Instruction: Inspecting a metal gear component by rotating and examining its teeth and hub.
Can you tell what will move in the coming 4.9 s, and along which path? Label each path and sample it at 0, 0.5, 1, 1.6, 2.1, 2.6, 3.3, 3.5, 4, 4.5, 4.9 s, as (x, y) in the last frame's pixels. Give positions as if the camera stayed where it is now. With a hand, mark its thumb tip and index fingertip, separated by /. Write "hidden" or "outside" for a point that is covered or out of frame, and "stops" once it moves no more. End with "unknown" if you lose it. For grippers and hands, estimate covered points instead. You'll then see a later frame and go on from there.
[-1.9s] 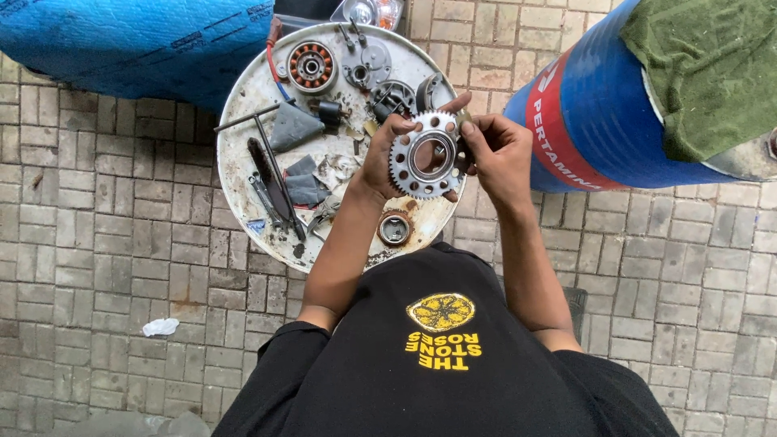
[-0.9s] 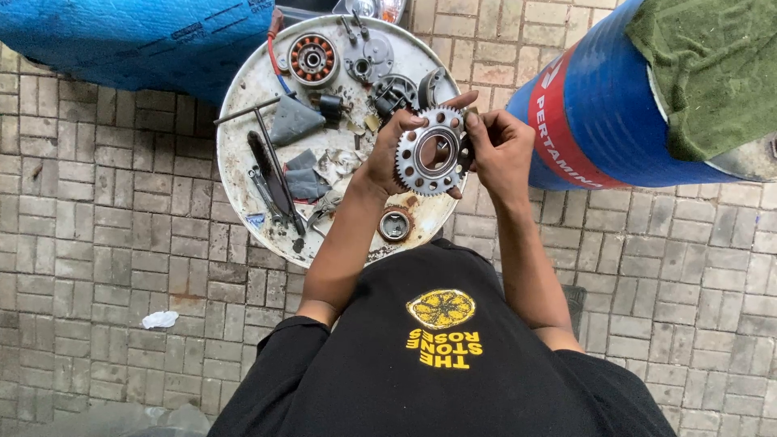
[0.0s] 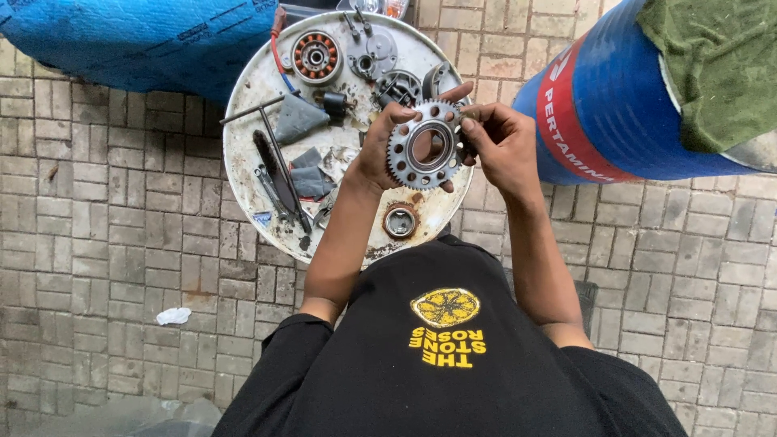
silver toothed gear with holes: (426, 146) (432, 146) (429, 141) (427, 154) stops
small piece of sandpaper: (463, 117) (472, 104) (475, 116) (468, 124) (473, 111) (485, 115) (474, 118) (470, 123) (463, 120) (464, 114) (469, 107)
left hand: (413, 111)/(470, 87) (421, 114)/(475, 87) (411, 110)/(468, 81) (418, 122)/(471, 94) (425, 125)/(474, 94) (419, 126)/(466, 89) (425, 135)/(472, 98) stops
right hand: (458, 113)/(461, 124) (471, 104)/(476, 133) (477, 123)/(478, 126) (465, 128)/(461, 123) (468, 116)/(481, 142) (480, 118)/(486, 118) (472, 118)/(476, 117) (470, 126)/(471, 126) (462, 125)/(466, 117) (464, 123)/(472, 104) (467, 111)/(481, 106)

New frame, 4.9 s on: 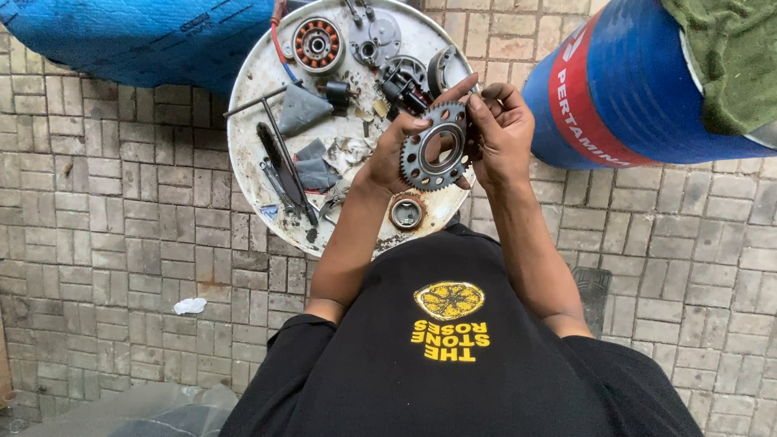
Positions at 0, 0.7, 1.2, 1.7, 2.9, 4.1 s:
small piece of sandpaper: (475, 93) (470, 94) (477, 99) (471, 98) (464, 114) hidden
left hand: (427, 123)/(474, 80) (423, 117)/(473, 77) (422, 111)/(469, 72) (417, 113)/(465, 67) (426, 121)/(480, 91) (417, 118)/(474, 92)
right hand: (473, 98)/(488, 92) (470, 101)/(498, 90) (485, 97)/(488, 103) (466, 103)/(485, 104) (454, 120)/(474, 120) (450, 121)/(461, 114)

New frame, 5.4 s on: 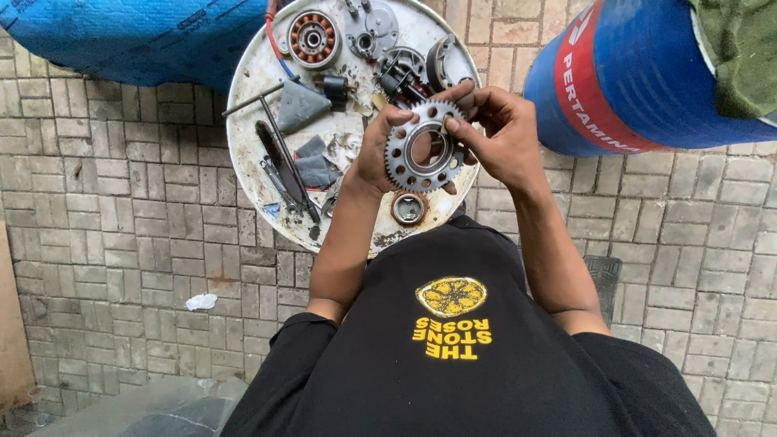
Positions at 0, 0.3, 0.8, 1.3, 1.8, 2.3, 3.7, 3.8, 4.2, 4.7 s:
silver toothed gear with holes: (425, 147) (426, 142) (419, 129) (416, 109) (411, 112) (410, 116) (411, 130) stops
small piece of sandpaper: hidden (449, 102) (453, 100) (438, 92) (422, 82) (429, 73) (434, 91) (439, 99) (439, 87) (439, 91)
left hand: (411, 111)/(468, 87) (404, 97)/(460, 95) (404, 93)/(453, 62) (391, 102)/(419, 45) (380, 92)/(420, 40) (379, 86)/(426, 46) (386, 97)/(444, 61) (386, 100)/(444, 64) (390, 95)/(449, 67) (387, 102)/(446, 71)
right hand: (446, 121)/(461, 115) (447, 100)/(458, 102) (453, 98)/(468, 96) (401, 152)/(416, 88) (415, 140)/(424, 74) (418, 135)/(426, 67) (430, 93)/(440, 94) (429, 104)/(443, 97) (437, 87)/(447, 100) (438, 91)/(448, 104)

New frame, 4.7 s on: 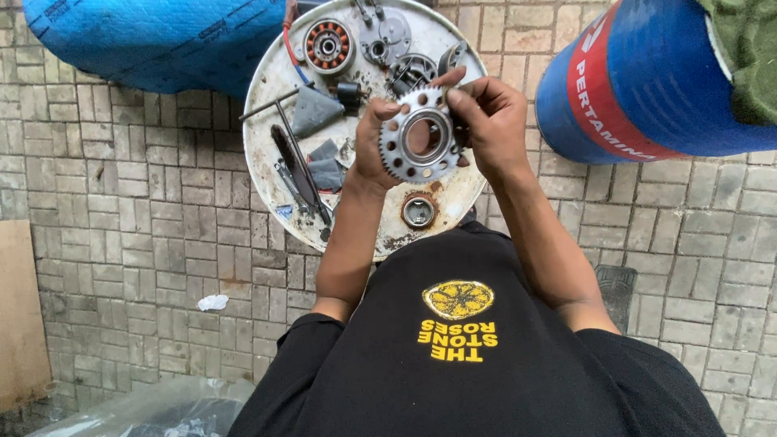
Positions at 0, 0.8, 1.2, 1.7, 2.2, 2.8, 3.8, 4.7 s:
silver toothed gear with holes: (420, 136) (426, 144) (424, 143) (425, 141) (420, 141) (418, 135) (421, 130) (408, 121)
small piece of sandpaper: (450, 92) (454, 109) (464, 96) (468, 99) (463, 98) (465, 80) (461, 65) (458, 93)
left hand: (399, 103)/(458, 73) (408, 120)/(462, 81) (398, 112)/(449, 90) (401, 109)/(464, 71) (393, 108)/(460, 66) (397, 94)/(431, 87) (389, 99)/(429, 90) (364, 115)/(405, 43)
right hand: (449, 93)/(459, 106) (447, 116)/(463, 105) (453, 100)/(463, 101) (454, 105)/(482, 89) (443, 111)/(478, 87) (438, 90)/(462, 64) (460, 67)/(468, 58) (454, 93)/(467, 92)

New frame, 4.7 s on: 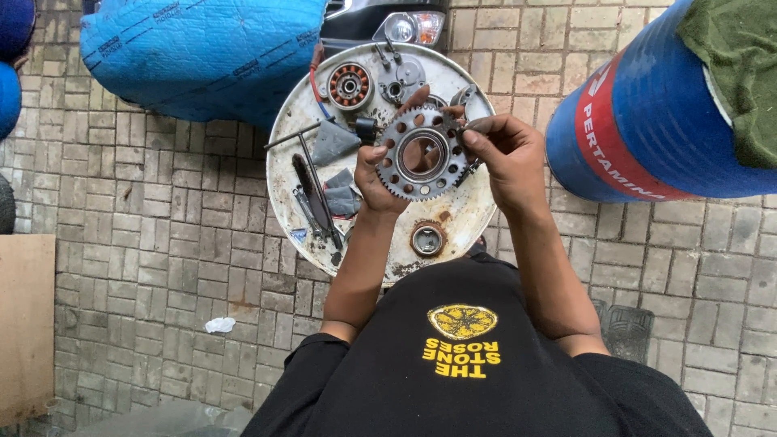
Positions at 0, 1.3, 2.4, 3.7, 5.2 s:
silver toothed gear with holes: (420, 154) (437, 168) (435, 174) (445, 173) (447, 175)
left hand: (381, 148)/(419, 87) (413, 178)/(453, 109) (412, 169)/(458, 110) (428, 174)/(472, 116) (431, 178)/(472, 120)
right hand: (463, 131)/(475, 130) (454, 148)/(472, 153) (440, 150)/(466, 159) (444, 155)/(459, 147) (445, 159)/(458, 148)

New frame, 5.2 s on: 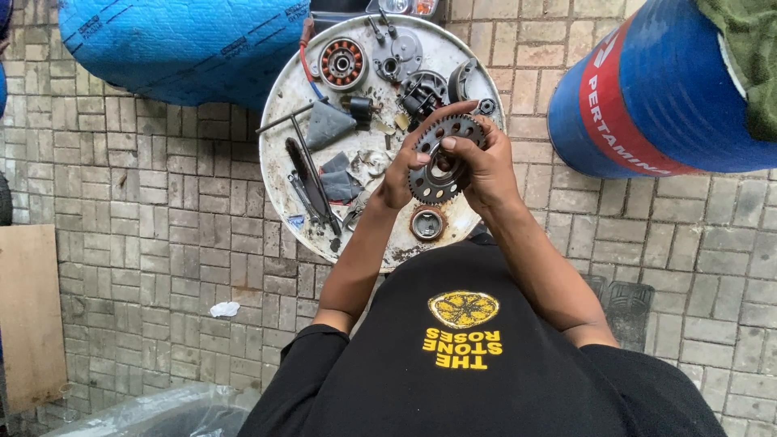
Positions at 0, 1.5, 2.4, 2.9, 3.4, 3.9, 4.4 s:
left hand: (429, 163)/(472, 99) (410, 133)/(458, 90) (434, 152)/(476, 100) (428, 151)/(475, 102) (406, 141)/(444, 107) (410, 137)/(452, 94) (412, 135)/(456, 95)
right hand: (443, 141)/(457, 129) (459, 153)/(481, 151) (449, 136)/(477, 154) (443, 139)/(473, 155) (447, 164)/(480, 150) (444, 166)/(460, 109) (450, 164)/(462, 110)

